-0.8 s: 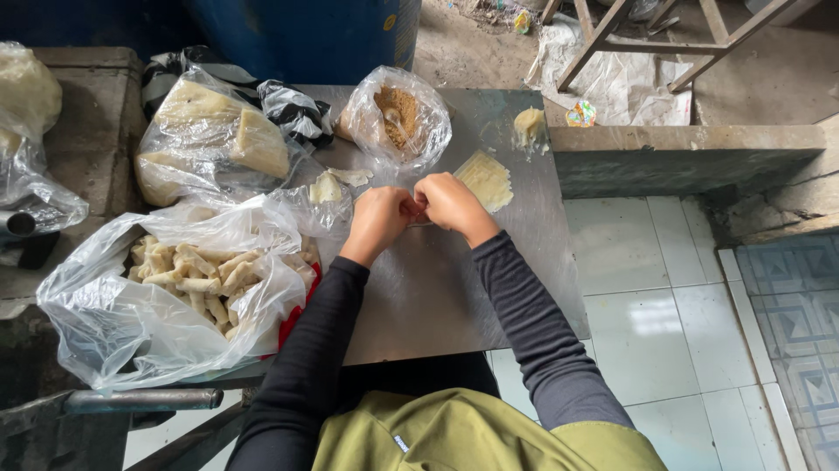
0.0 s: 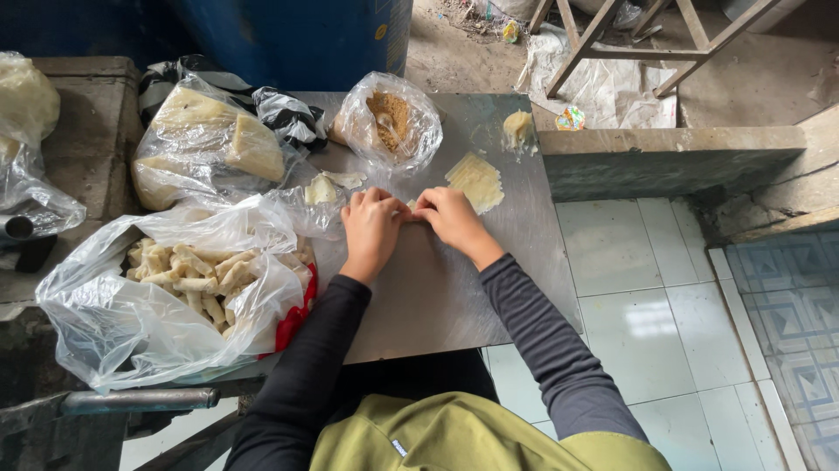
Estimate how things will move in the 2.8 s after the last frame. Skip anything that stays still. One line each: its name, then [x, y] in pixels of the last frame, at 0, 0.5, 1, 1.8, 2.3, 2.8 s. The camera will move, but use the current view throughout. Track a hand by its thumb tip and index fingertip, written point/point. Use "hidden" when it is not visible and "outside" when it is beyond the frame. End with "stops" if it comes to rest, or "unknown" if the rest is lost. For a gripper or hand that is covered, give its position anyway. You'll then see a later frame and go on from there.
small filled pastry roll: [410, 209] [409, 207] [410, 200] [380, 235] [296, 275] [197, 323]
left hand: [408, 216]/[406, 212] [408, 208]/[402, 204] [401, 180]/[391, 176] [378, 241]/[363, 241] [257, 272]/[243, 254] [455, 207]/[445, 197]
right hand: [417, 213]/[420, 207] [416, 206]/[420, 202] [412, 183]/[421, 181] [457, 204]/[462, 200] [459, 210]/[467, 199] [507, 201]/[485, 192]

